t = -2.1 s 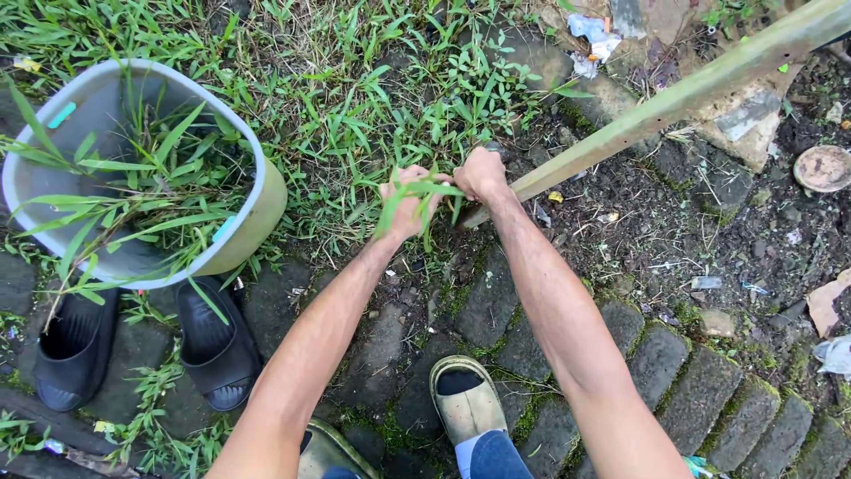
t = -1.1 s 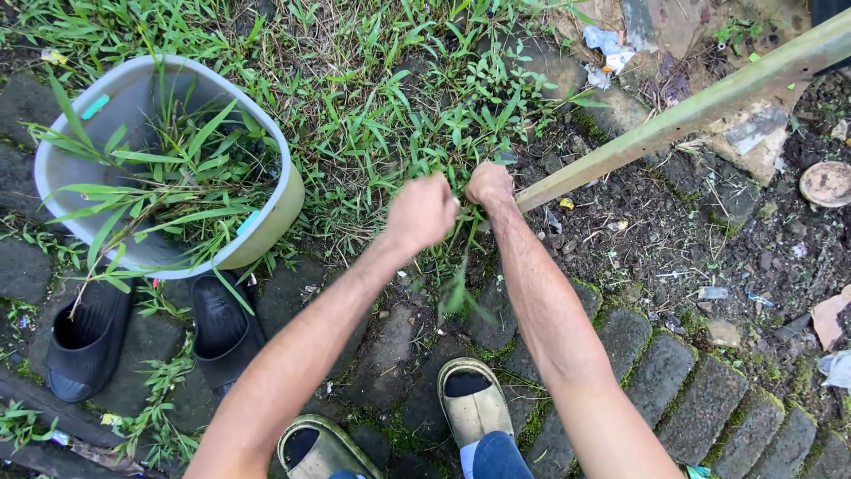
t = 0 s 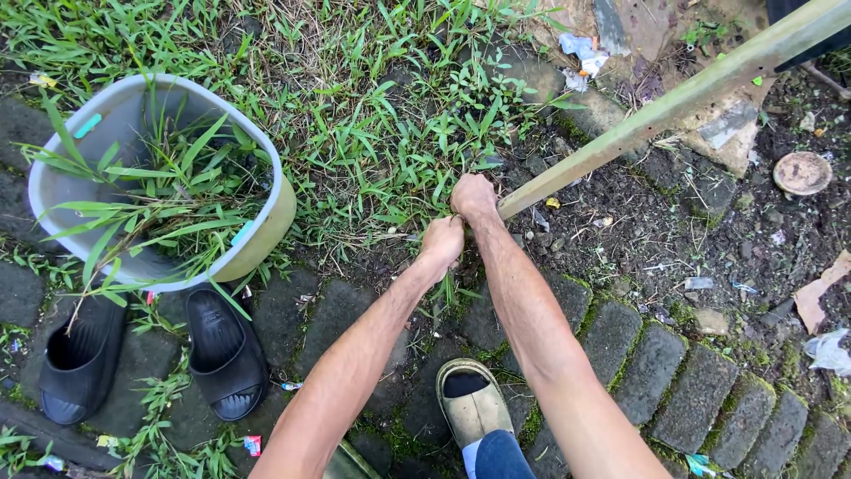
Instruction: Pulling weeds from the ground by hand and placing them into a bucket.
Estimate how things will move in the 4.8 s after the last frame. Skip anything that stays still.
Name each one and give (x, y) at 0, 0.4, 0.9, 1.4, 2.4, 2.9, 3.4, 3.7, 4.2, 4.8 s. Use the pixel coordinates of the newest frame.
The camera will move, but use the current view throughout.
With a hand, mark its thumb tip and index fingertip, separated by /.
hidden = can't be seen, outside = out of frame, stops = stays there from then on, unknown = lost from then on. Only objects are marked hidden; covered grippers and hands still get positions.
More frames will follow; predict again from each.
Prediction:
long-bladed grass weed: (445, 277) (449, 281) (435, 292) (410, 302) (363, 261) (353, 285) (364, 278) (328, 264) (345, 245) (388, 256)
leafy weed with roots: (479, 170) (482, 170) (470, 171) (456, 204) (432, 212) (425, 228) (410, 247) (456, 222) (443, 178) (414, 245)
left hand: (456, 217)/(463, 234) (461, 219)/(468, 236) (456, 227)/(456, 245) (451, 260)/(441, 279) (419, 265)/(407, 266) (424, 264)/(393, 249) (389, 218)/(399, 227) (332, 213)/(345, 224) (359, 213)/(362, 221) (386, 214)/(405, 215)
right hand: (460, 194)/(466, 193) (463, 193)/(470, 195) (460, 196)/(469, 196) (455, 200)/(465, 203) (420, 175)/(414, 184) (411, 187)/(404, 187) (405, 200)/(393, 203) (441, 182)/(433, 192) (436, 175)/(444, 184) (397, 214)/(390, 201)

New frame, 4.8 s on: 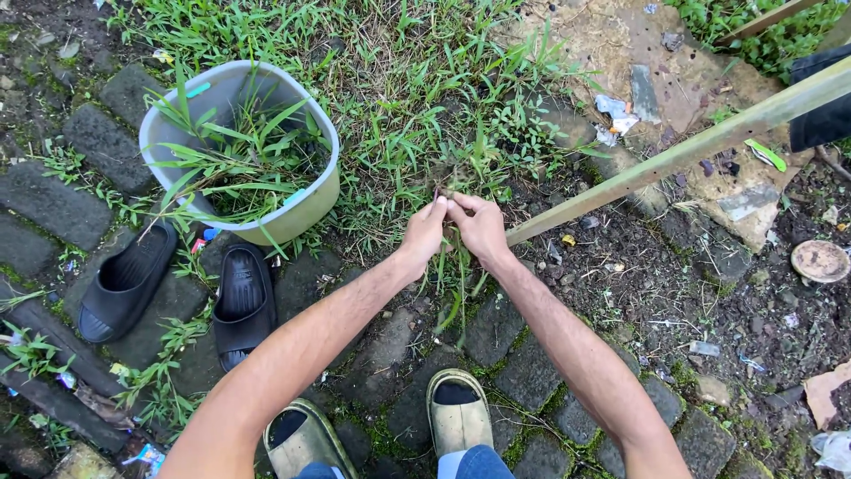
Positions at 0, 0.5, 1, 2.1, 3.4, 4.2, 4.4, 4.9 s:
long-bladed grass weed: (436, 239) (400, 206) (372, 188) (432, 205) (261, 169) hidden hidden hidden
leafy weed with roots: (460, 233) (476, 202) (522, 178) (468, 209) (311, 153) hidden hidden hidden
left hand: (442, 201)/(456, 208) (410, 185)/(413, 200) (374, 178)/(375, 191) (435, 195)/(429, 195) (270, 142)/(234, 115) (416, 230)/(410, 211) (430, 242)/(433, 225) (475, 235)/(488, 223)
right hand: (451, 202)/(445, 192) (471, 191)/(466, 189) (525, 168)/(517, 168) (470, 194)/(474, 192) (290, 115)/(299, 103) (473, 227)/(476, 213) (502, 226)/(493, 215) (525, 237)/(520, 234)

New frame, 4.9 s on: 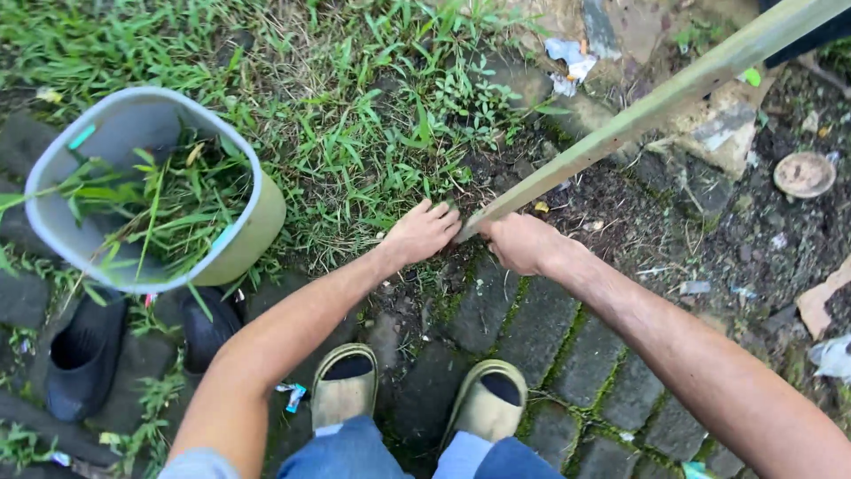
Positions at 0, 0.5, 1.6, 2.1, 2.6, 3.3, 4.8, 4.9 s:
small grass sprig: hidden hidden (439, 215) (427, 203) (425, 199) (379, 163) hidden hidden
left hand: (443, 237)/(456, 220) (462, 211)/(461, 203) (425, 198)/(418, 200) (410, 200)/(401, 212) (410, 203)/(401, 216) (368, 170)/(364, 182) (476, 164)/(490, 152) (484, 165)/(493, 157)
right hand: (496, 245)/(490, 239) (464, 246)/(468, 243) (454, 221)/(450, 223) (452, 205)/(452, 197) (448, 203)/(450, 197) (419, 168)/(423, 156) (514, 142)/(512, 133) (522, 147)/(521, 135)

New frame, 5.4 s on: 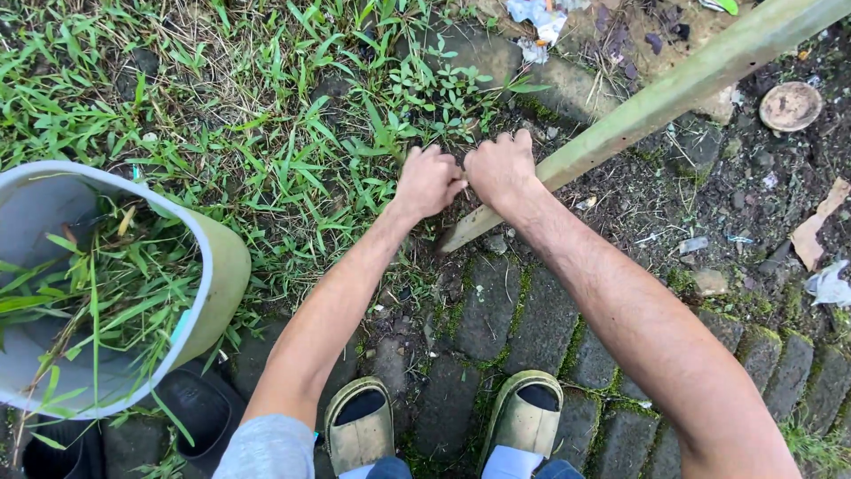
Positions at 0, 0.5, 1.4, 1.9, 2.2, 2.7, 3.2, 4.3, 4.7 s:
thin weed with pale stems: (460, 162) (446, 174) (452, 180) (454, 168) (456, 168) (439, 177) (110, 184) hidden hidden
left hand: (464, 188)/(456, 185) (447, 191)/(443, 182) (434, 194)/(437, 180) (430, 175)/(428, 173) (414, 168)/(405, 169) (394, 196)/(386, 197) (97, 232)/(88, 220) (444, 241)/(446, 227) (432, 227)/(427, 219)
right hand: (483, 179)/(486, 174) (461, 203)/(465, 185) (472, 193)/(472, 194) (486, 171)/(485, 172) (467, 166)/(457, 168) (444, 189)/(456, 182) (115, 239)/(111, 216) (487, 254)/(480, 247) (466, 240)/(463, 237)

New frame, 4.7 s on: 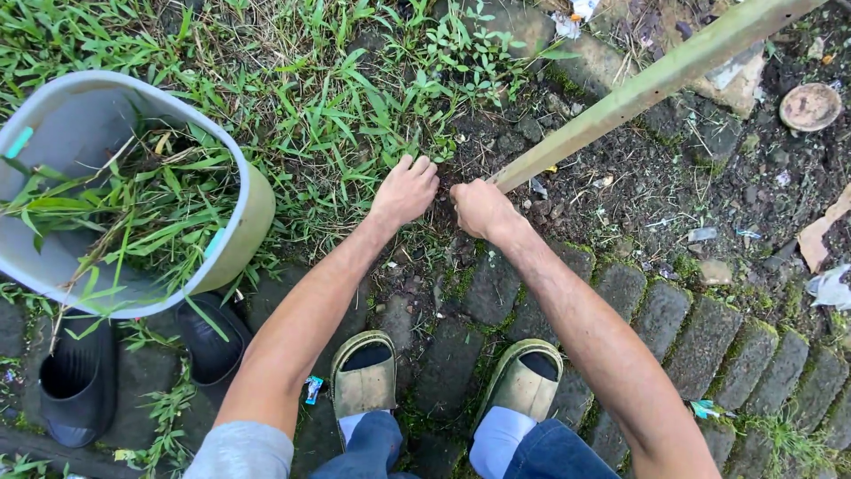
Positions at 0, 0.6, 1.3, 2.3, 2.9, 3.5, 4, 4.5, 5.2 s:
weed tuft with soil clump: (439, 180) (424, 179) (422, 181) (429, 163) (428, 181) (427, 211) (530, 200) (707, 217) (658, 224)
left hand: (429, 190)/(424, 182) (411, 197)/(411, 191) (409, 201)/(409, 193) (408, 193)/(403, 183) (408, 201)/(402, 172) (429, 216)/(416, 178) (519, 244)/(519, 223) (713, 275)/(690, 254) (577, 289)/(567, 275)
right hand: (463, 206)/(460, 203) (422, 166)/(424, 191) (428, 173)/(429, 186) (437, 158)/(437, 170) (442, 154)/(446, 166) (442, 175)/(428, 194) (532, 213)/(541, 211) (728, 219)/(688, 221) (656, 238)/(657, 247)

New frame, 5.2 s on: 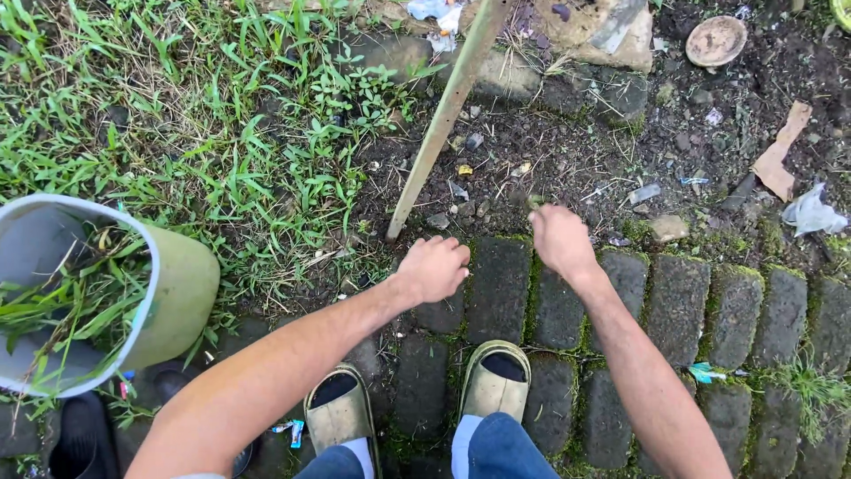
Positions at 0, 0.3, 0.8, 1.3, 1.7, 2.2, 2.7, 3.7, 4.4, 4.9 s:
weed tuft with soil clump: (536, 206) (544, 211) (533, 231) (476, 254) (196, 253) outside hidden hidden hidden hidden
short green weed clump: hidden hidden hidden hidden hidden hidden hidden (314, 228) (295, 225) (293, 224)
left hand: (464, 274)/(458, 265) (459, 273)/(453, 264) (465, 254)/(460, 246) (439, 254)/(439, 234) (80, 266)/(57, 228) outside (244, 266)/(241, 251) (291, 247)/(287, 242) (285, 247)/(287, 242) (265, 227)/(258, 220)
right hand: (533, 218)/(542, 226) (543, 226)/(547, 236) (526, 244)/(536, 250) (491, 272)/(498, 265) (222, 291)/(212, 244) outside (293, 247)/(286, 232) (339, 254)/(337, 250) (318, 241)/(314, 235) (302, 221)/(307, 213)

